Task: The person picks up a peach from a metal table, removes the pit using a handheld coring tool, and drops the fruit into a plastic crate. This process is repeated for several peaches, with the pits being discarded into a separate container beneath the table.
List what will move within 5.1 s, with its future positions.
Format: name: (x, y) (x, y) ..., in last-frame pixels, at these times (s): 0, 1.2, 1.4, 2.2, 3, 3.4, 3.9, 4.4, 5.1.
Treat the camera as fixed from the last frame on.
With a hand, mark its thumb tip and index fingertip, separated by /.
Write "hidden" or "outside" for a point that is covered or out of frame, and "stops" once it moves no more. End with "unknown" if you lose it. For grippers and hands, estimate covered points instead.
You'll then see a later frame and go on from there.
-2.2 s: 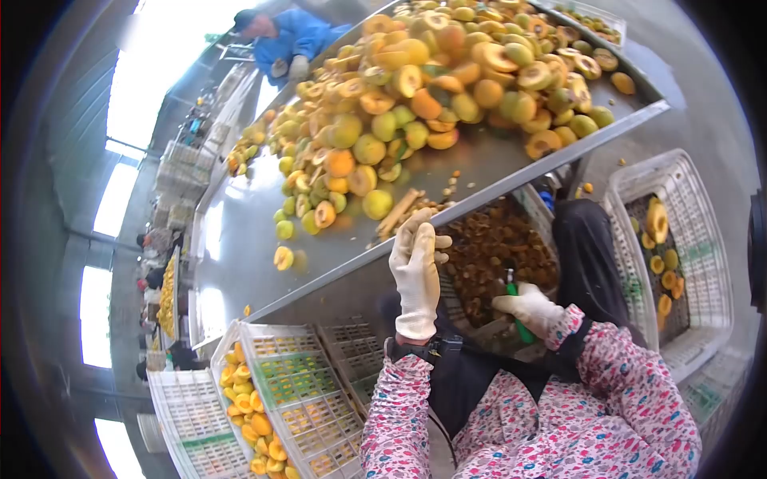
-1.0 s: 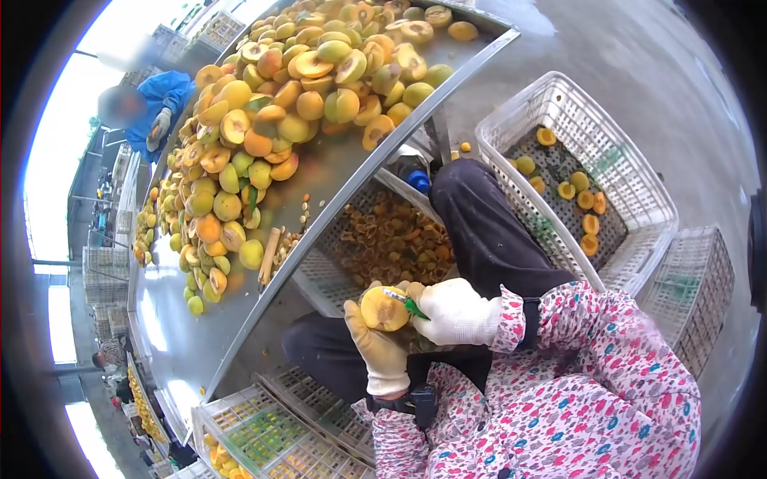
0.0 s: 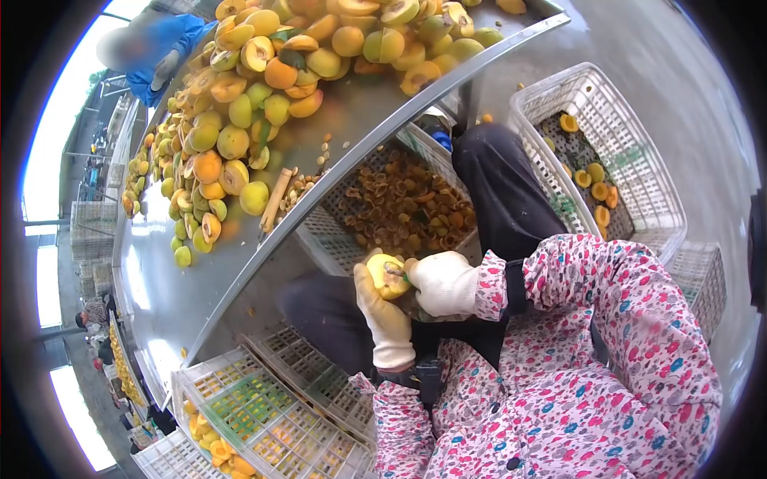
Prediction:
green-handled coring tool: (410, 278) (416, 277) (434, 286) (418, 260) (420, 271) (416, 289) (428, 286) (441, 296) (440, 290)
yellow-green peach half: (386, 275) (400, 281) (415, 284) (383, 276) (393, 282) (390, 284) (404, 268) (415, 282) (411, 272)
left hand: (361, 268)/(376, 251) (381, 263)/(393, 254) (393, 256)/(414, 255) (351, 265)/(364, 242) (367, 267)/(389, 252) (370, 263)/(385, 254) (390, 247)/(399, 240) (395, 261)/(412, 245) (406, 252)/(423, 238)
right hand: (425, 296)/(419, 287) (443, 298)/(438, 287) (457, 305)/(453, 298) (398, 272)/(403, 270) (435, 282)/(427, 267) (423, 307)/(427, 293) (429, 304)/(431, 308) (439, 321)/(443, 319) (436, 313)/(441, 318)

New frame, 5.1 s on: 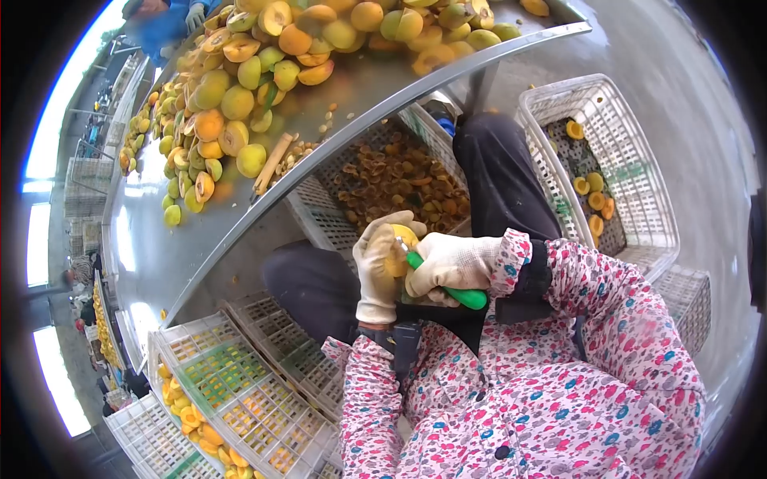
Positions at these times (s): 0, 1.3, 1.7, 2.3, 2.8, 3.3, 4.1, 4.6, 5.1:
green-handled coring tool: (427, 269) (413, 217) (438, 273) (423, 251) (409, 252) (397, 247) (418, 278) (424, 244) (430, 250)
yellow-green peach half: (400, 248) (349, 240) (477, 153) (579, 153) stops
yellow-green peach half: (252, 160) (252, 160) (252, 160) (244, 155) (378, 247) (378, 245) (394, 248) (362, 236) hidden
left hand: (398, 228)/(415, 216) (325, 231)/(334, 212) (402, 157)/(391, 124) (234, 144)/(238, 140) (346, 230)/(375, 214) (352, 233)/(370, 226) (377, 232)/(387, 217) (333, 226)/(346, 208) (269, 180)/(267, 167)
right hand: (420, 292)/(425, 298) (406, 232)/(411, 225) (398, 249)/(395, 248) (403, 250)/(408, 251) (408, 265)/(416, 249) (420, 270)/(414, 254) (404, 302)/(417, 305) (404, 253)/(402, 256) (409, 258)/(414, 255)

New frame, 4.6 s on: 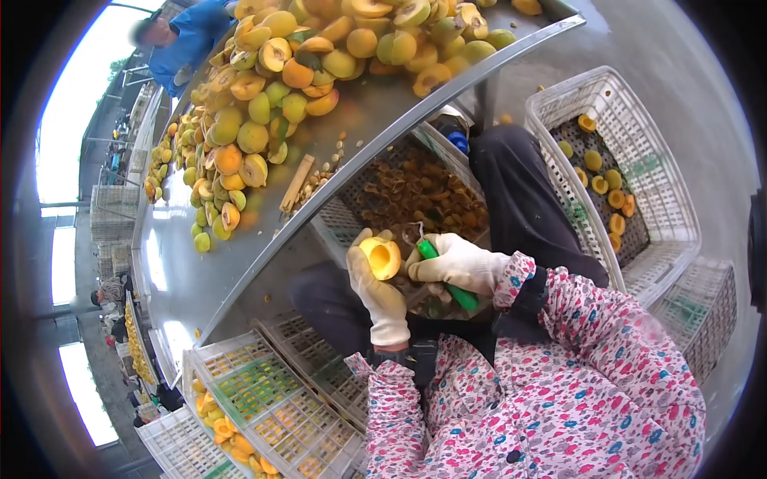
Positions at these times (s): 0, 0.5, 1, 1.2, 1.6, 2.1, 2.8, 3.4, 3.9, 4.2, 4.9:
green-handled coring tool: (437, 263) (446, 268) (441, 279) (442, 283) (443, 261) (421, 265) (414, 271) (423, 284) (433, 295) (433, 291) (445, 286)
orange peach half: (230, 216) (230, 216) (240, 217) (253, 211) (396, 261) (391, 265) (398, 274) (413, 280) (410, 269) (418, 272) (418, 263)
left hand: (350, 251)/(363, 232) (287, 213)/(284, 200) (237, 216)/(229, 220) (250, 205)/(237, 207) (395, 256)/(386, 239) (354, 256)/(387, 238) (370, 258)/(391, 252) (399, 264)/(407, 255) (396, 253)/(408, 246) (404, 256)/(426, 245) (401, 249)/(419, 241)
right hand: (418, 273)/(417, 276) (425, 276)/(431, 273) (420, 284)/(424, 278) (421, 288)/(427, 288) (416, 269)/(421, 261) (423, 278)/(427, 261) (431, 274)/(427, 264) (453, 313)/(442, 297) (429, 318)/(436, 319) (443, 313)/(451, 309) (434, 309)/(443, 312)

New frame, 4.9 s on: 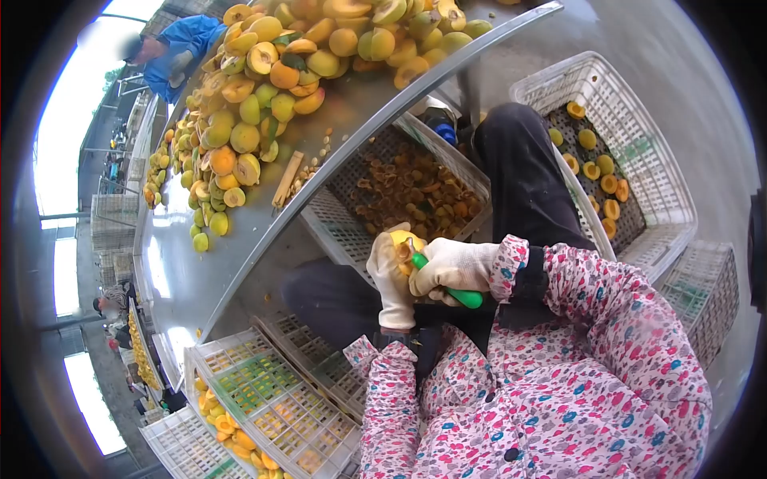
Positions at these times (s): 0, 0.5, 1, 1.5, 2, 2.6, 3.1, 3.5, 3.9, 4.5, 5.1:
green-handled coring tool: (429, 269) (416, 264) (410, 245) (410, 251) (410, 260) (407, 266) (407, 279) (425, 285) (425, 286) (446, 249) (444, 260)
orange peach half: (405, 250) (390, 249) (387, 250) (397, 252) (396, 262) (392, 254) (401, 254) (416, 253) (400, 249) (359, 253) (474, 193)
left hand: (386, 236)/(405, 229) (375, 236)/(388, 232) (362, 231)/(385, 218) (358, 233)/(387, 223) (342, 263)/(359, 237) (348, 263)/(351, 240) (354, 256)/(368, 235) (376, 249)/(390, 233) (369, 247)/(384, 229) (330, 257)/(345, 233) (248, 188)/(244, 179)
right hand: (418, 292)/(428, 295) (419, 281)/(413, 282) (421, 258)/(420, 244) (423, 263)/(422, 249) (413, 273)/(416, 259) (404, 284)/(409, 275) (409, 290)/(413, 283) (412, 310)/(420, 308) (402, 290)/(410, 296) (423, 254)/(425, 256) (418, 258)/(423, 259)

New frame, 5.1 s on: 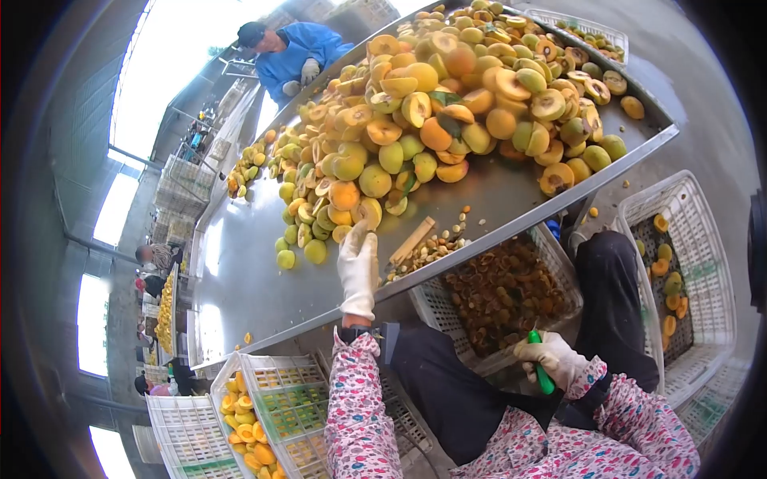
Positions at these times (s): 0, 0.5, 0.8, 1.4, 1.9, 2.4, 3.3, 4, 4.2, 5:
green-handled coring tool: (538, 358) (542, 352) (550, 348) (565, 377) (534, 353) (514, 351) (524, 375) (537, 394) (538, 389) (539, 377)
orange peach half: (560, 291) (651, 260) stops
large yellow peach half: (368, 213) (369, 215) (373, 230) (425, 304) (500, 362) (498, 353) (500, 363) (516, 370) (515, 364) (521, 361)
left hand: (370, 235)/(366, 223) (382, 225)/(370, 206) (382, 229)/(359, 210) (403, 293)/(410, 272) (469, 338)/(493, 334) (462, 337)/(490, 322) (478, 352)/(488, 329) (510, 358)/(519, 338) (507, 354)/(513, 328) (515, 347)/(526, 335)
right hand: (518, 352)/(520, 353) (520, 344)/(526, 346) (531, 341)/(531, 346) (554, 393)/(558, 385) (521, 360)/(517, 356) (525, 359)/(523, 348) (511, 391)/(519, 392) (520, 411)/(532, 417) (521, 407)/(531, 412) (536, 399)/(541, 402)

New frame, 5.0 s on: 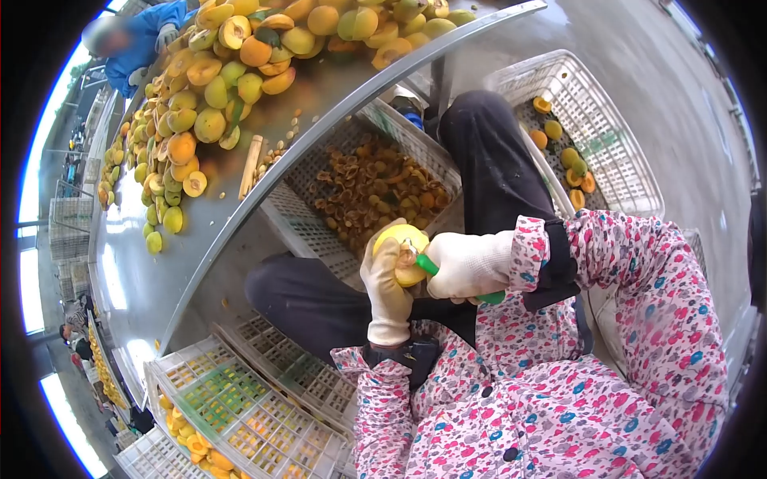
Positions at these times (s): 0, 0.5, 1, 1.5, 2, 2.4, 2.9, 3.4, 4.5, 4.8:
green-handled coring tool: (431, 267) (425, 273) (425, 276) (437, 282) (423, 268) (430, 278) (398, 268) (401, 286) (410, 268) (403, 210)
large yellow peach half: (401, 254) (392, 255) (388, 255) (397, 261) (401, 258) (392, 253) (358, 240) (375, 255) (357, 239) (317, 243)
left hand: (389, 241)/(401, 225) (386, 250)/(387, 223) (372, 246)/(370, 215) (381, 252)/(389, 218) (377, 245)/(387, 220) (379, 243)/(382, 220) (337, 245)/(326, 211) (347, 256)/(356, 217) (344, 236)/(333, 216) (287, 239)/(294, 219)
right hand: (437, 293)/(446, 296) (428, 299)/(440, 304) (412, 297)/(428, 303) (429, 311)/(447, 314) (440, 285)/(437, 275) (415, 301)/(424, 302) (377, 288)/(388, 293) (389, 293)/(398, 295) (391, 283)/(398, 291) (413, 222)/(416, 208)

